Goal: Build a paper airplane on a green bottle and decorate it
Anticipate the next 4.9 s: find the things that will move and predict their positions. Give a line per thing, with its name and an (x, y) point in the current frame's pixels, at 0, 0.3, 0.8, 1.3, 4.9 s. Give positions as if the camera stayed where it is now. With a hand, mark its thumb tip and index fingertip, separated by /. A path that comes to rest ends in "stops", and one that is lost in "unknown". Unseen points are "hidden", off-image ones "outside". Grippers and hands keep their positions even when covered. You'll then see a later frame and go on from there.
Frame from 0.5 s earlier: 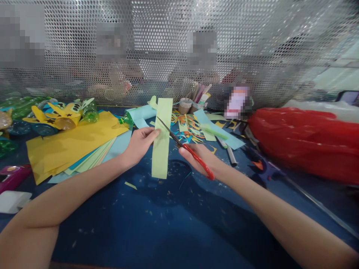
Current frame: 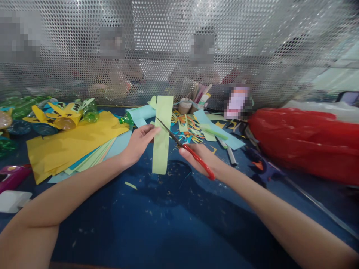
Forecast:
light green paper strip: (162, 135) (165, 140) (170, 146) (171, 144) (181, 152)
scissors with red and yellow handles: (182, 146) (182, 146) (183, 148) (185, 147) (169, 131)
left hand: (162, 129)/(160, 134) (163, 131)/(162, 129) (166, 136)/(169, 134) (166, 132)/(167, 138) (159, 125)/(159, 132)
right hand: (177, 148)/(191, 158) (178, 148)/(191, 158) (180, 147)/(186, 164) (180, 144)/(179, 159) (181, 159)/(187, 161)

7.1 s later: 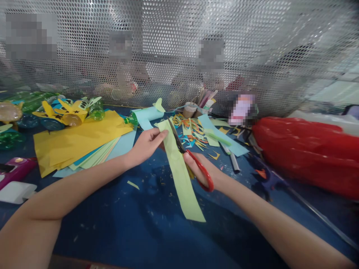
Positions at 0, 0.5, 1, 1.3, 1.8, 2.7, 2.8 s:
light green paper strip: (180, 172) (184, 173) (184, 173) (179, 166) (177, 163) (159, 162) (157, 161)

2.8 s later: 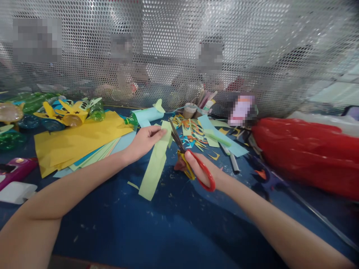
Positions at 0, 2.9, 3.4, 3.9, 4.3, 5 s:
light green paper strip: (156, 161) (153, 152) (153, 153) (153, 151) (162, 136) (135, 137)

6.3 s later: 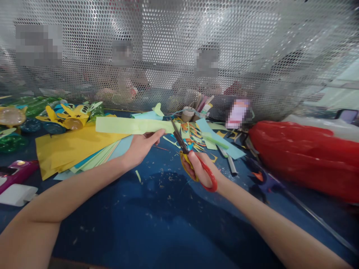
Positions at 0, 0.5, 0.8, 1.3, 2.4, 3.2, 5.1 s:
light green paper strip: (135, 126) (143, 119) (147, 121) (152, 122) (136, 109) (142, 113) (148, 119)
left hand: (164, 130)/(156, 143) (162, 127)/(156, 140) (162, 127)/(156, 139) (161, 127)/(158, 135) (161, 127)/(152, 122) (161, 125)/(160, 128) (162, 126)/(163, 129)

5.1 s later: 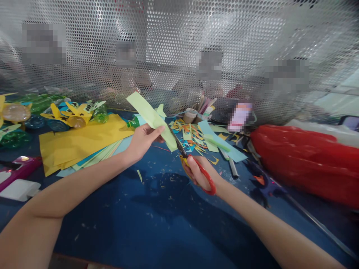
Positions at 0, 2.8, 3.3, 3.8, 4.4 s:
light green paper strip: (152, 120) (162, 121) (163, 122) (166, 124) (165, 126)
left hand: (166, 126)/(166, 129) (171, 132)/(162, 125) (171, 132)/(162, 124) (168, 131)/(162, 123) (168, 128)/(164, 126)

